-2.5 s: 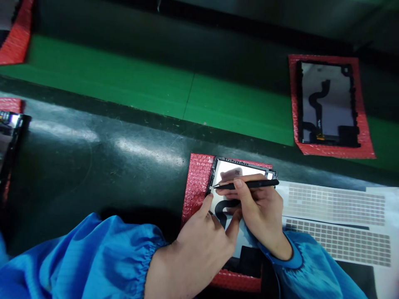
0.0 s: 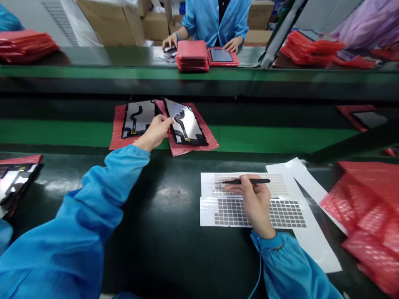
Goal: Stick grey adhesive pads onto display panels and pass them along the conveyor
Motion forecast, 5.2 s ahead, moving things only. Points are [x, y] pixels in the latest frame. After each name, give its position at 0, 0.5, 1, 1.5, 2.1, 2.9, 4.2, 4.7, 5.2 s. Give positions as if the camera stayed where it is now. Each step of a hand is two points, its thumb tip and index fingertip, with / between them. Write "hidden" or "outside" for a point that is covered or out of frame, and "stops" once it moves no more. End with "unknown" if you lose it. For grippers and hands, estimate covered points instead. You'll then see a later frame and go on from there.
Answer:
black tweezers: [246, 181] [239, 200] [237, 205] [235, 205] [233, 192] [218, 188] [233, 184] stops
display panel on red bubble wrap: [185, 125] [171, 211] [176, 203] stops
left hand: [175, 118]/[173, 119] [151, 207]/[141, 200] [176, 231]/[182, 216] [209, 252]/[212, 222] [211, 250]/[213, 221] [197, 227]/[199, 204] [215, 225]/[216, 197] stops
right hand: [242, 174]/[242, 178] [231, 196]/[231, 200] [227, 205]/[227, 207] [225, 203]/[226, 206] [227, 188]/[227, 193] [211, 187]/[212, 189] [226, 182]/[227, 183] stops

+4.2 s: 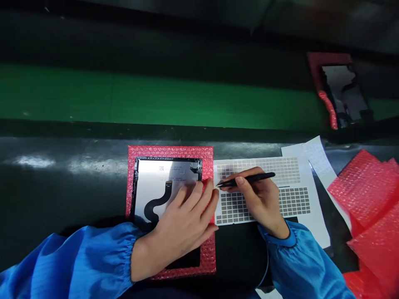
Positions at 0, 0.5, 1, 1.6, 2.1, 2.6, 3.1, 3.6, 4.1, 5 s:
black tweezers: [246, 179] [247, 179] [246, 176] [251, 175] [167, 177] [165, 176] [165, 176] [167, 174] [243, 178] [258, 179]
display panel on red bubble wrap: [166, 209] [166, 209] [166, 209] [166, 209] [166, 209] [166, 209] [166, 209] [166, 209] [163, 217] [146, 53]
left hand: [218, 224]/[219, 191] [216, 223]/[216, 191] [216, 223]/[216, 191] [218, 237]/[219, 200] [163, 222]/[176, 197] [165, 223]/[176, 202] [166, 222]/[173, 201] [171, 227]/[178, 201] [135, 204]/[131, 207] [119, 37]/[116, 41]
right hand: [236, 176]/[236, 177] [235, 178]/[235, 177] [236, 174]/[234, 176] [244, 168]/[245, 172] [153, 173]/[158, 178] [153, 174]/[157, 177] [152, 175]/[157, 177] [153, 170]/[158, 174] [236, 169]/[238, 173] [255, 175]/[246, 173]

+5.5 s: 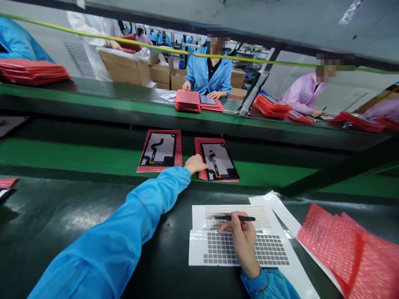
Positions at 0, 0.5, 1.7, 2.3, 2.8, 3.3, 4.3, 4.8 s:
black tweezers: [235, 218] [235, 221] [226, 244] [223, 243] [224, 233] [209, 210] [209, 210] [222, 210]
display panel on red bubble wrap: [218, 161] [200, 162] [170, 232] stops
left hand: [207, 160]/[202, 158] [189, 157]/[184, 149] outside/[202, 272] outside/[203, 270] outside/[204, 269] [196, 262]/[194, 231] [197, 265]/[194, 229] [198, 259]/[192, 227]
right hand: [233, 212]/[232, 216] [233, 215]/[232, 218] [217, 244]/[216, 244] [214, 246]/[213, 244] [218, 230]/[218, 235] [202, 208]/[204, 212] [202, 211]/[203, 213] [215, 210]/[215, 210]

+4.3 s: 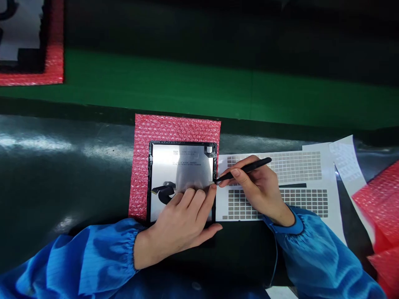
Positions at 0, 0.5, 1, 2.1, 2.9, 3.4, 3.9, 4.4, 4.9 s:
black tweezers: [244, 169] [270, 173] [263, 182] [261, 179] [264, 172] [181, 156] [180, 158] [182, 159] [184, 155]
left hand: [218, 221]/[214, 186] [219, 218]/[212, 183] [228, 225]/[225, 188] [229, 226]/[226, 190] [227, 249]/[222, 208] [187, 233]/[188, 188] [184, 217]/[189, 190] [187, 239]/[189, 190] [182, 244]/[188, 188]
right hand: [231, 170]/[232, 171] [255, 171]/[254, 171] [248, 182]/[247, 177] [246, 180]/[247, 176] [254, 165]/[252, 169] [169, 152]/[173, 156] [169, 154]/[175, 160] [169, 157]/[173, 160] [172, 149]/[177, 156]

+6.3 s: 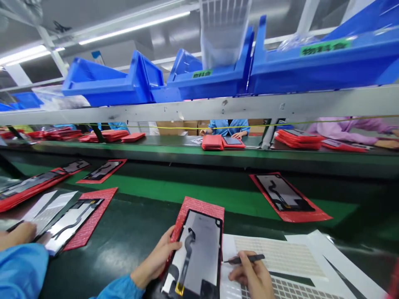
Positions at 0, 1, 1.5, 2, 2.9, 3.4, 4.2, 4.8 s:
black tweezers: [244, 259] hidden hidden hidden [260, 298] [260, 297] [254, 266] [235, 230]
display panel on red bubble wrap: [196, 253] [187, 186] stops
display panel on red bubble wrap: [282, 193] [282, 193] [253, 190] [205, 226] [197, 252] stops
left hand: [184, 244]/[184, 227] [233, 196]/[229, 196] [245, 187]/[241, 188] [193, 228]/[184, 221] outside outside outside [221, 292]/[222, 261]

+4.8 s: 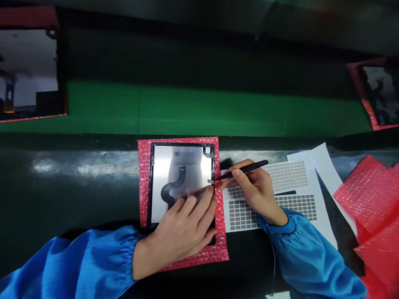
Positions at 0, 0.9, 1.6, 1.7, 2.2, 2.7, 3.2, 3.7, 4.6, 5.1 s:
black tweezers: [242, 170] [242, 170] [266, 175] [267, 177] [264, 168] [261, 168] [260, 167] [260, 166] [181, 159] [184, 158]
left hand: [214, 227]/[215, 198] [214, 227]/[216, 199] [214, 225]/[215, 196] [217, 228]/[218, 199] [235, 232]/[230, 192] [231, 227]/[229, 194] [229, 227]/[229, 195] [229, 226]/[229, 194] [193, 230]/[187, 186] [194, 229]/[190, 186]
right hand: [233, 169]/[232, 171] [231, 170]/[230, 172] [257, 173]/[253, 172] [255, 176]/[251, 174] [249, 169]/[247, 167] [249, 168]/[247, 167] [249, 167]/[247, 167] [249, 165]/[248, 167] [166, 157]/[171, 162] [169, 156]/[174, 161]

